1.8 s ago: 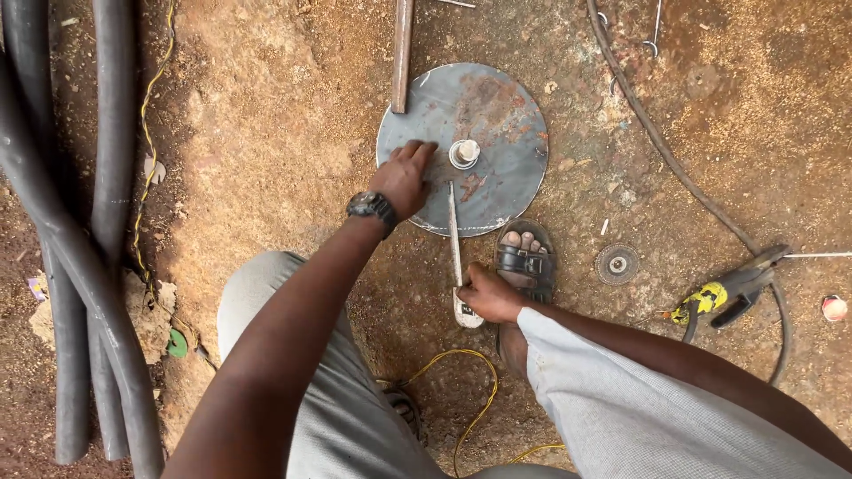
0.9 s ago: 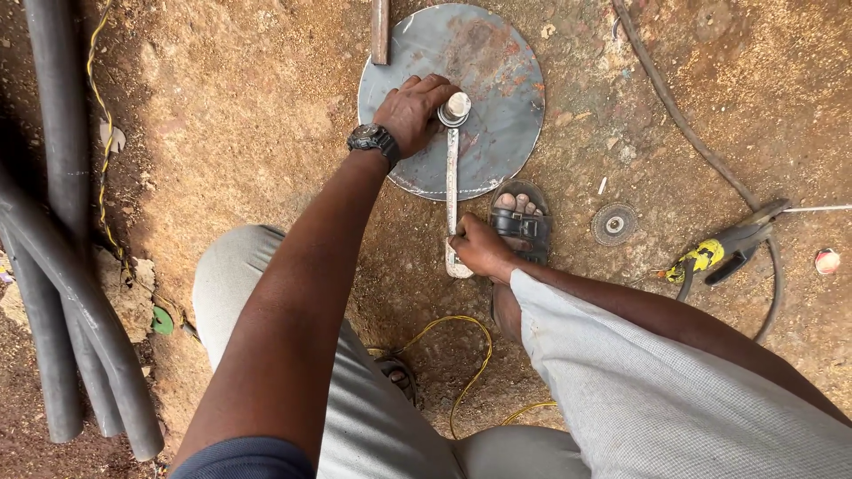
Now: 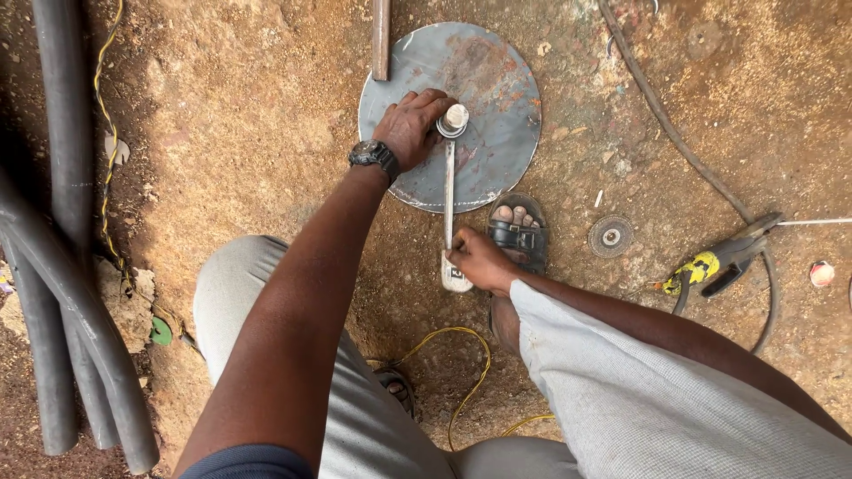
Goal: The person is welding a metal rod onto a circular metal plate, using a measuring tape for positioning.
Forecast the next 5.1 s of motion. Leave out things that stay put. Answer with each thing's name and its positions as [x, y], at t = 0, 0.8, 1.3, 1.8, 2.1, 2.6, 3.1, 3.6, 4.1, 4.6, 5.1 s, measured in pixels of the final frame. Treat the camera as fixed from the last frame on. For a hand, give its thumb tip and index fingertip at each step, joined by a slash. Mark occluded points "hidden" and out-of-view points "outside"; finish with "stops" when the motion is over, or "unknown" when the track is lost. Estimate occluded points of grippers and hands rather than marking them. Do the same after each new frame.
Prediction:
white and green tape measure: [454, 273] outside outside outside outside outside [647, 18] [616, 103] [616, 98] [546, 180] [411, 194]
left hand: [438, 139]/[455, 103] [459, 144]/[428, 118] [460, 148]/[428, 117] [463, 146]/[430, 117] [463, 145]/[428, 117] [463, 146]/[430, 118] [464, 145]/[430, 114] [471, 136]/[438, 113] [468, 137]/[434, 115] [543, 217]/[522, 151] [400, 199]/[391, 178]
right hand: [448, 254]/[455, 252] outside outside outside outside outside [616, 71]/[600, 63] [587, 131]/[572, 129] [592, 126]/[572, 124] [564, 164]/[567, 148] [439, 194]/[431, 191]

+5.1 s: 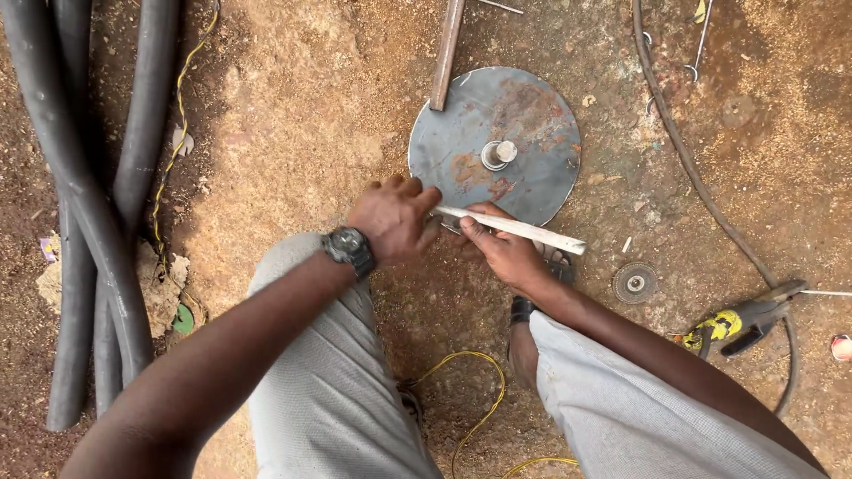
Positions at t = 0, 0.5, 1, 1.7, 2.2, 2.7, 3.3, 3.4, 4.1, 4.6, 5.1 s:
white and green tape measure: [445, 217] [355, 144] [366, 143] [348, 140] [316, 150] stops
yellow and black welding electrode holder: [748, 318] [748, 318] [748, 318] [748, 318] [750, 307] [784, 320] [688, 290] [652, 276] [612, 210] [620, 200] [627, 212]
left hand: [434, 220]/[428, 201] [365, 146]/[363, 143] [378, 147]/[369, 141] [377, 156]/[357, 120] [456, 145]/[418, 133] [505, 147]/[469, 140] [504, 144]/[466, 133] [503, 143]/[468, 134] [501, 146]/[477, 144] stops
right hand: [470, 221]/[462, 217] [509, 262]/[504, 246] [514, 266]/[506, 245] [533, 261]/[534, 248] [717, 295]/[778, 313] [752, 312]/[769, 318] [702, 290]/[668, 276] [649, 281]/[640, 260] [578, 248]/[606, 202] [587, 247]/[610, 191] [630, 201]/[607, 220]

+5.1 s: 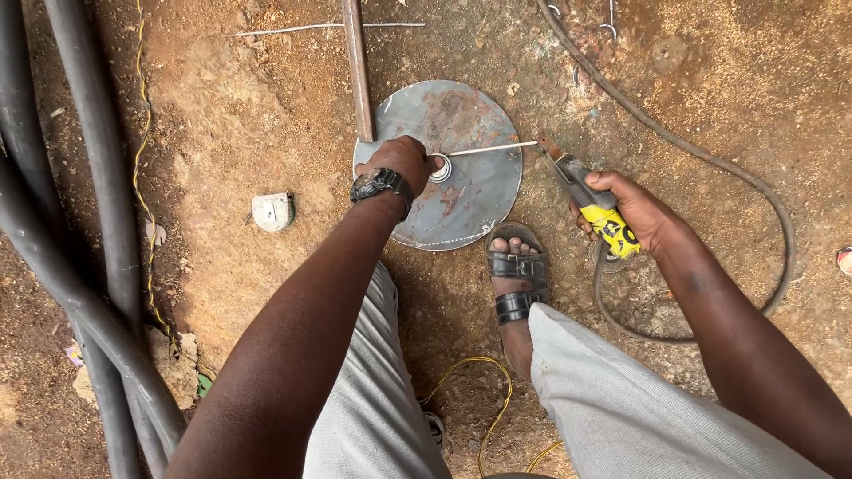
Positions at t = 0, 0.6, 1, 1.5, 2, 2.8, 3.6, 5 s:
yellow and black welding electrode holder: [584, 194] [549, 209] [557, 201] [545, 209] [549, 208] [562, 198] [562, 202] [562, 205]
right hand: [588, 180]/[576, 200] [537, 268]/[563, 184] [543, 257]/[565, 179] [529, 266]/[555, 182] [532, 265]/[559, 182] [543, 248]/[561, 182] [547, 237]/[559, 189] [551, 232]/[555, 197]

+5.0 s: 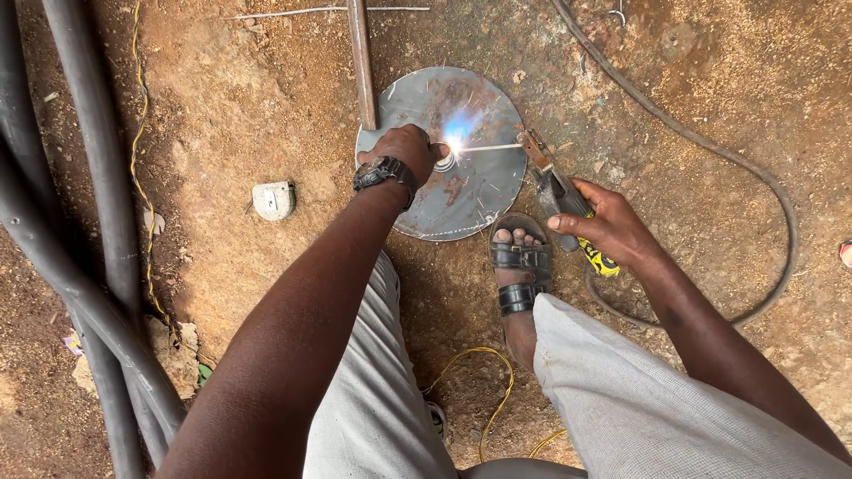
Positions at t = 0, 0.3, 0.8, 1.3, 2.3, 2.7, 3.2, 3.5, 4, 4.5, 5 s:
yellow and black welding electrode holder: [563, 196] [554, 200] [554, 200] [617, 192] [460, 250] stops
left hand: [449, 149]/[426, 153] [447, 149]/[426, 153] [447, 149]/[422, 149] [445, 152]/[418, 149] [458, 142]/[428, 123] [457, 141]/[429, 124] [459, 139]/[429, 122] [459, 138]/[427, 119] [460, 140]/[427, 118] [457, 141]/[427, 115] [456, 142]/[439, 114]
right hand: [552, 224]/[556, 189] [538, 236]/[551, 195] [537, 239]/[548, 196] [592, 217]/[601, 189] [474, 282]/[470, 228] stops

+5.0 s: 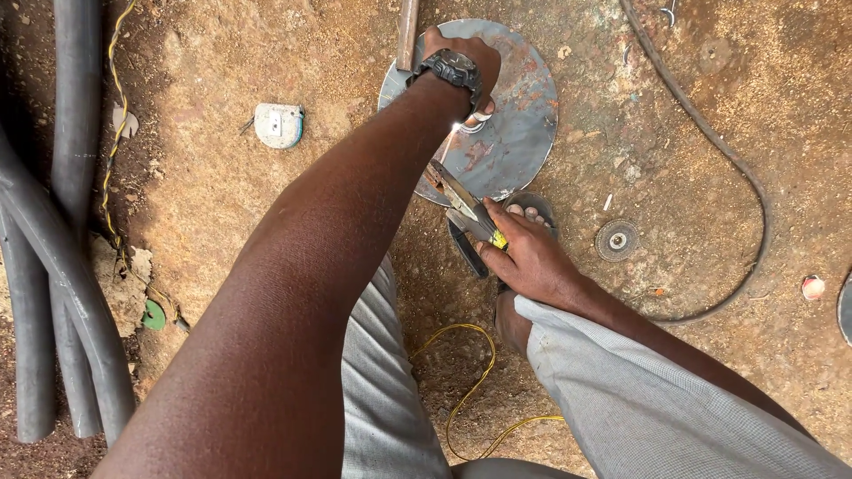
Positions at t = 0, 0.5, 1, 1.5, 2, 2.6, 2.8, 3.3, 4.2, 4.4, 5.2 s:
yellow and black welding electrode holder: [473, 216] [471, 214] [473, 213] [473, 215] [472, 212] [473, 214] [472, 216] [504, 249] [519, 212] [518, 209] [511, 205]
left hand: [488, 110]/[475, 78] [486, 105]/[481, 92] [484, 99]/[466, 89] [471, 99]/[465, 80] [466, 122]/[467, 107] [446, 92]/[448, 72] [459, 111]/[489, 93] [473, 116]/[456, 100] [482, 81]/[455, 80] [478, 103]/[460, 82] [466, 98]/[470, 80]
right hand: [484, 250]/[491, 196] [482, 248]/[490, 196] [483, 247]/[490, 196] [483, 248]/[490, 196] [483, 246]/[491, 195] [483, 248]/[489, 196] [482, 250]/[488, 196] [515, 296]/[520, 233] [519, 234]/[526, 212] [515, 230]/[526, 211] [503, 231]/[522, 198]

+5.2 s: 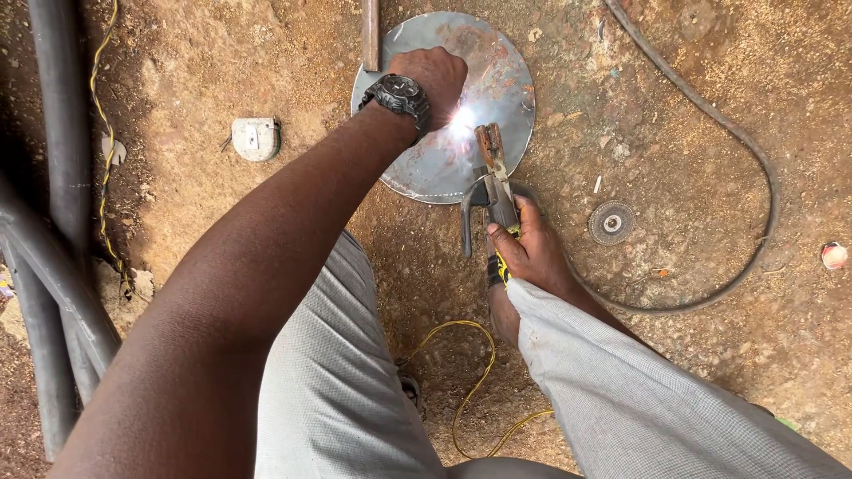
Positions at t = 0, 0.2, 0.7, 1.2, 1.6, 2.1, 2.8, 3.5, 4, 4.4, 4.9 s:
yellow and black welding electrode holder: [498, 200] [487, 202] [503, 199] [500, 201] [496, 204] [488, 202] [486, 201] [484, 200] [482, 198] [481, 204] [658, 112]
left hand: [444, 95]/[447, 77] [450, 100]/[448, 75] [452, 103]/[447, 81] [452, 100]/[449, 83] [450, 100]/[449, 87] [444, 106]/[450, 90] [446, 105]/[449, 91] [448, 105]/[453, 93] [450, 107]/[454, 94] [456, 95]/[438, 86] [240, 172]/[194, 177]
right hand: [492, 227]/[509, 191] [490, 235]/[509, 193] [515, 235]/[515, 181] [520, 235]/[515, 183] [513, 237]/[509, 183] [501, 237]/[502, 184] [500, 238]/[502, 184] [496, 235]/[502, 186] [495, 234]/[502, 183] [497, 240]/[498, 186] [674, 164]/[676, 105]

